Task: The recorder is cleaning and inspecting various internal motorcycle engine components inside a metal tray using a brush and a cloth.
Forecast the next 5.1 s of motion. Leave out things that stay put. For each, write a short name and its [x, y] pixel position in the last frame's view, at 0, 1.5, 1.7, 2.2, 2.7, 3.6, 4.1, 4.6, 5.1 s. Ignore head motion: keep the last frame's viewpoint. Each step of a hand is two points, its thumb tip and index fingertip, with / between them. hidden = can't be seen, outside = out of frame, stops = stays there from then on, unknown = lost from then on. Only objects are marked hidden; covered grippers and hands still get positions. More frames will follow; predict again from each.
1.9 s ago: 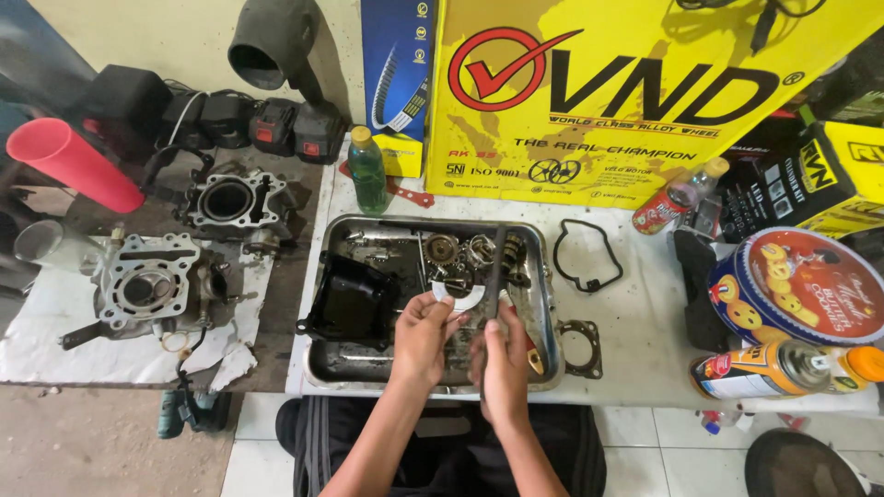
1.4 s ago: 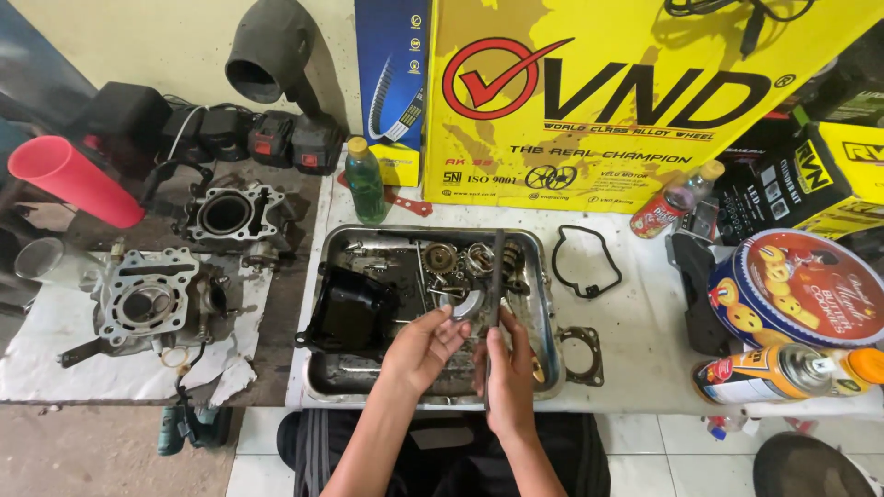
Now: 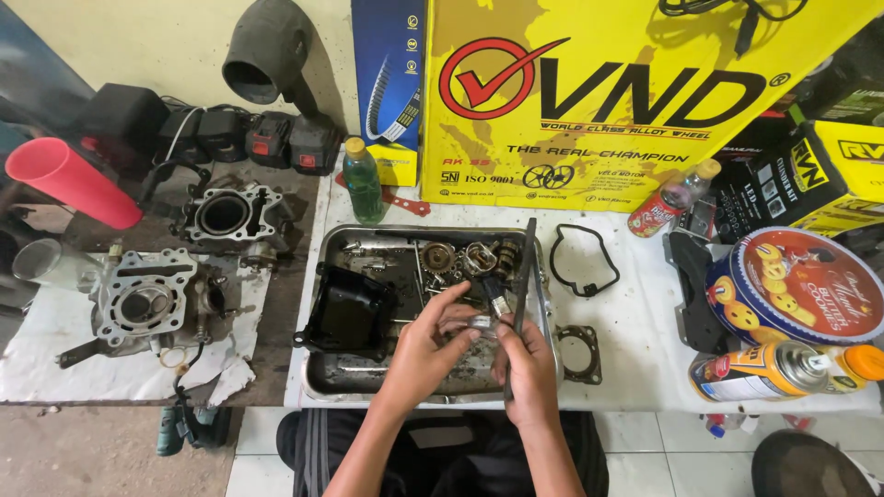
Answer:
dark flat metal file: [519, 298] [468, 310] [484, 302] [492, 305] [484, 305] [474, 305] [497, 299] [487, 298] [489, 292]
silver half-ring metal bracket: [482, 323] [447, 315] [457, 311] [461, 309] [460, 306] [450, 306] [455, 309] [445, 307] [447, 314]
left hand: [472, 341]/[466, 284] [442, 329]/[441, 322] [446, 330]/[443, 326] [447, 329]/[446, 318] [444, 323]/[445, 315] [435, 320]/[438, 313] [445, 327]/[443, 315] [441, 320]/[448, 312] [445, 328]/[455, 310]
right hand: [503, 333]/[499, 320] [469, 362]/[484, 324] [483, 345]/[495, 312] [493, 355]/[498, 315] [484, 354]/[495, 315] [474, 353]/[485, 315] [494, 348]/[507, 307] [492, 344]/[495, 304] [473, 339]/[493, 301]

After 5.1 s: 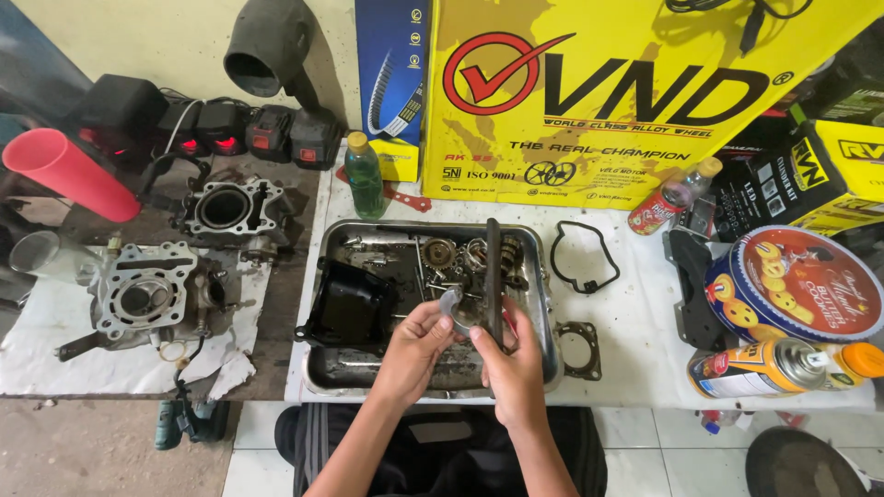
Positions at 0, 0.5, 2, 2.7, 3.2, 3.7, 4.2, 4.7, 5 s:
dark flat metal file: [493, 287] [505, 273] [460, 332] [462, 307] [460, 313] [456, 318] [459, 305] [468, 301] [468, 299]
silver half-ring metal bracket: [450, 309] [461, 325] [443, 322] [446, 320] [444, 319] [436, 301] [446, 316] [454, 310] [456, 309]
left hand: [448, 323]/[458, 305] [442, 329]/[452, 315] [436, 331]/[439, 317] [441, 329]/[442, 315] [441, 328]/[444, 314] [431, 312]/[436, 297] [442, 320]/[448, 303] [449, 321]/[456, 305] [452, 322]/[454, 304]
right hand: [476, 334]/[496, 297] [481, 326]/[512, 287] [465, 379]/[469, 345] [466, 361]/[467, 326] [463, 368]/[470, 329] [459, 365]/[465, 325] [463, 356]/[469, 315] [465, 352]/[478, 313] [467, 350]/[480, 312]

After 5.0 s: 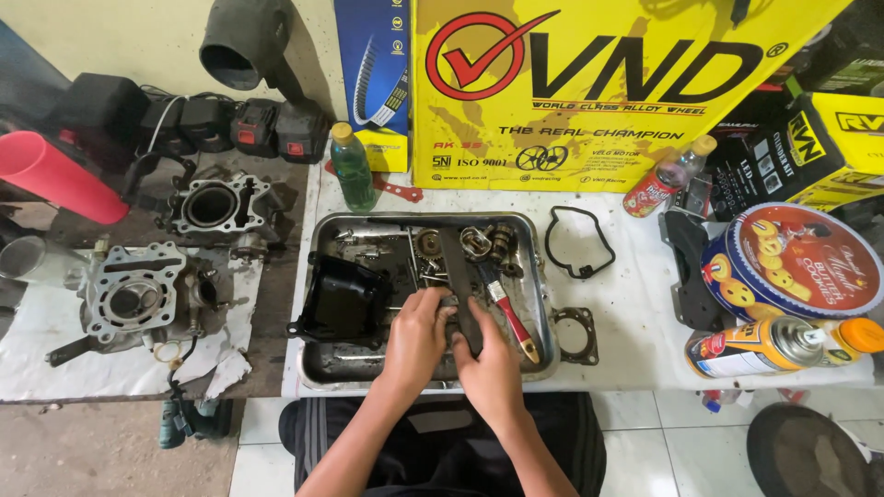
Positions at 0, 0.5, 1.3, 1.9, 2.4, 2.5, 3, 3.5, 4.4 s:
dark flat metal file: [461, 290] [456, 296] [458, 297] [494, 303] [456, 288] [458, 289] [454, 292] [451, 290] [449, 286]
silver half-ring metal bracket: [449, 301] [435, 285] [441, 287] [444, 291] [440, 293] [441, 293] [436, 289] stops
left hand: [446, 314]/[447, 296] [434, 296]/[433, 280] [439, 300]/[441, 282] [433, 301]/[429, 285] [435, 305]/[437, 287] [437, 305]/[441, 288] [435, 298]/[436, 282] stops
right hand: [462, 341]/[474, 303] [456, 352]/[467, 311] [459, 351]/[469, 310] [494, 333]/[498, 297] [458, 351]/[468, 315] [460, 347]/[468, 311] [451, 347]/[459, 314] [457, 348]/[460, 312] [443, 343]/[456, 311]

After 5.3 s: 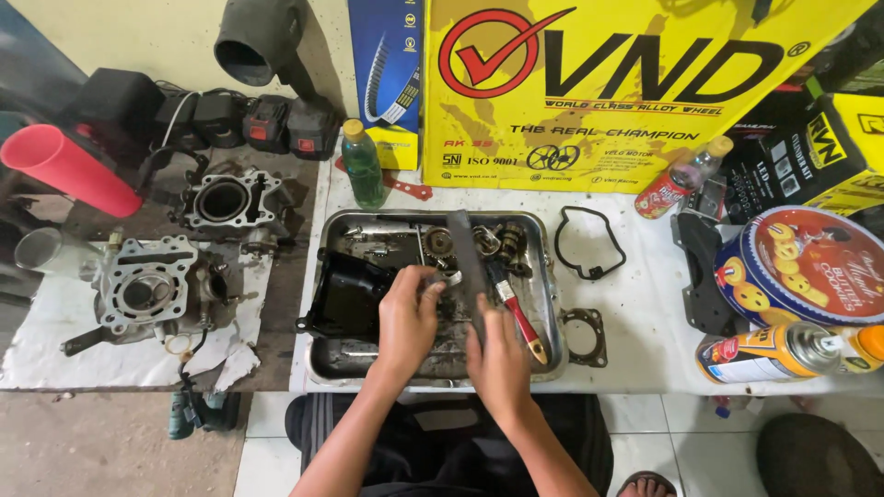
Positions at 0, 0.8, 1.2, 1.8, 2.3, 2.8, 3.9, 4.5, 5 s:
dark flat metal file: [471, 276] [455, 291] [455, 284] [461, 273] [461, 271] [461, 291] [489, 288] [474, 275] [459, 279]
silver half-ring metal bracket: [443, 279] [439, 280] [440, 277] [450, 273] [451, 275] [447, 274] [463, 279] [443, 272] [442, 282]
left hand: [436, 291]/[435, 275] [434, 289]/[434, 275] [445, 283]/[443, 273] [457, 279]/[454, 270] [448, 287]/[452, 268] [443, 286]/[447, 270] [451, 284]/[451, 273] [440, 285]/[437, 267] [439, 292]/[441, 279]
right hand: [473, 330]/[480, 298] [458, 333]/[457, 303] [462, 318]/[463, 294] [462, 325]/[466, 294] [462, 331]/[471, 299] [468, 325]/[465, 297] [493, 315]/[486, 286] [464, 338]/[480, 301] [461, 341]/[469, 309]

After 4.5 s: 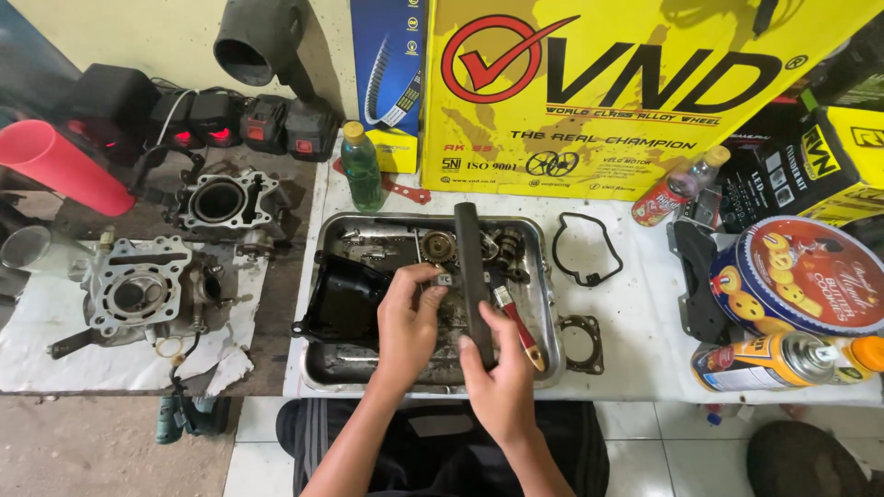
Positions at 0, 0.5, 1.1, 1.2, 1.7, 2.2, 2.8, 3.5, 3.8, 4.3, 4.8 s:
dark flat metal file: [474, 283] [459, 287] [466, 311] [459, 284] [456, 281] [464, 304] [457, 283] [447, 283] [450, 287] [452, 288] [452, 295]
right hand: [463, 346]/[480, 310] [460, 350]/[469, 317] [474, 338]/[465, 315] [464, 340]/[467, 309] [455, 333]/[462, 299] [478, 315]/[472, 303] [456, 343]/[466, 309] [460, 344]/[462, 309] [456, 336]/[460, 311] [462, 346]/[468, 309] [456, 338]/[454, 318]

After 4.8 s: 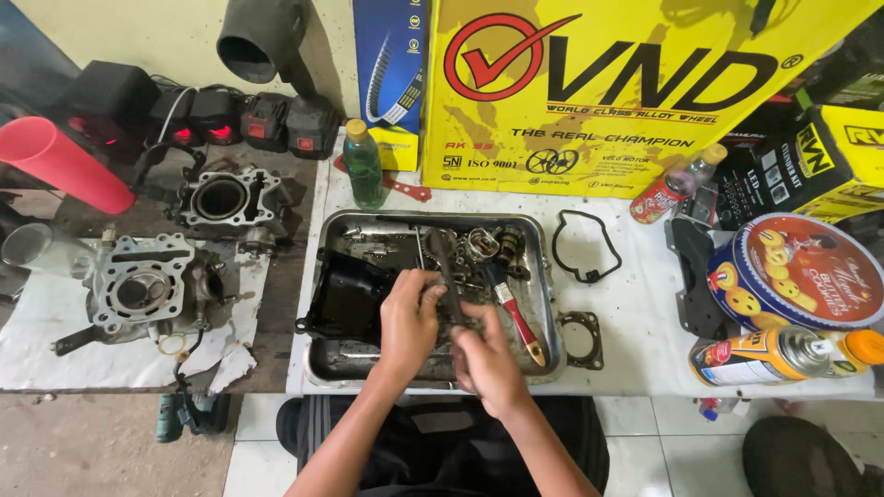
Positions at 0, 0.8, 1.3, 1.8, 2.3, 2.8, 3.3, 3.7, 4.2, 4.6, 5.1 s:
dark flat metal file: [452, 293] [472, 278] [469, 304] [465, 309] [467, 307] [470, 287] [464, 295] [452, 302] [439, 295] [443, 296] [446, 295]
silver half-ring metal bracket: [437, 282] [429, 294] [441, 313] [445, 318] [441, 323] [434, 320] [430, 316] [433, 317] [427, 303] stops
left hand: [437, 292]/[437, 283] [408, 295]/[405, 284] [414, 310]/[418, 295] [437, 325]/[428, 285] [428, 318]/[427, 293] [424, 318]/[433, 303] [430, 339]/[424, 316] [433, 351]/[423, 323] [432, 320]/[420, 309] [434, 312]/[424, 308] [433, 311]/[422, 309]
right hand: [456, 335]/[454, 315] [469, 326]/[465, 299] [479, 318]/[463, 304] [474, 329]/[457, 315] [473, 324]/[461, 310] [470, 326]/[468, 310] [476, 343]/[488, 314] [469, 345]/[480, 316] [460, 342]/[454, 297] [468, 342]/[459, 303] [473, 340]/[462, 305]

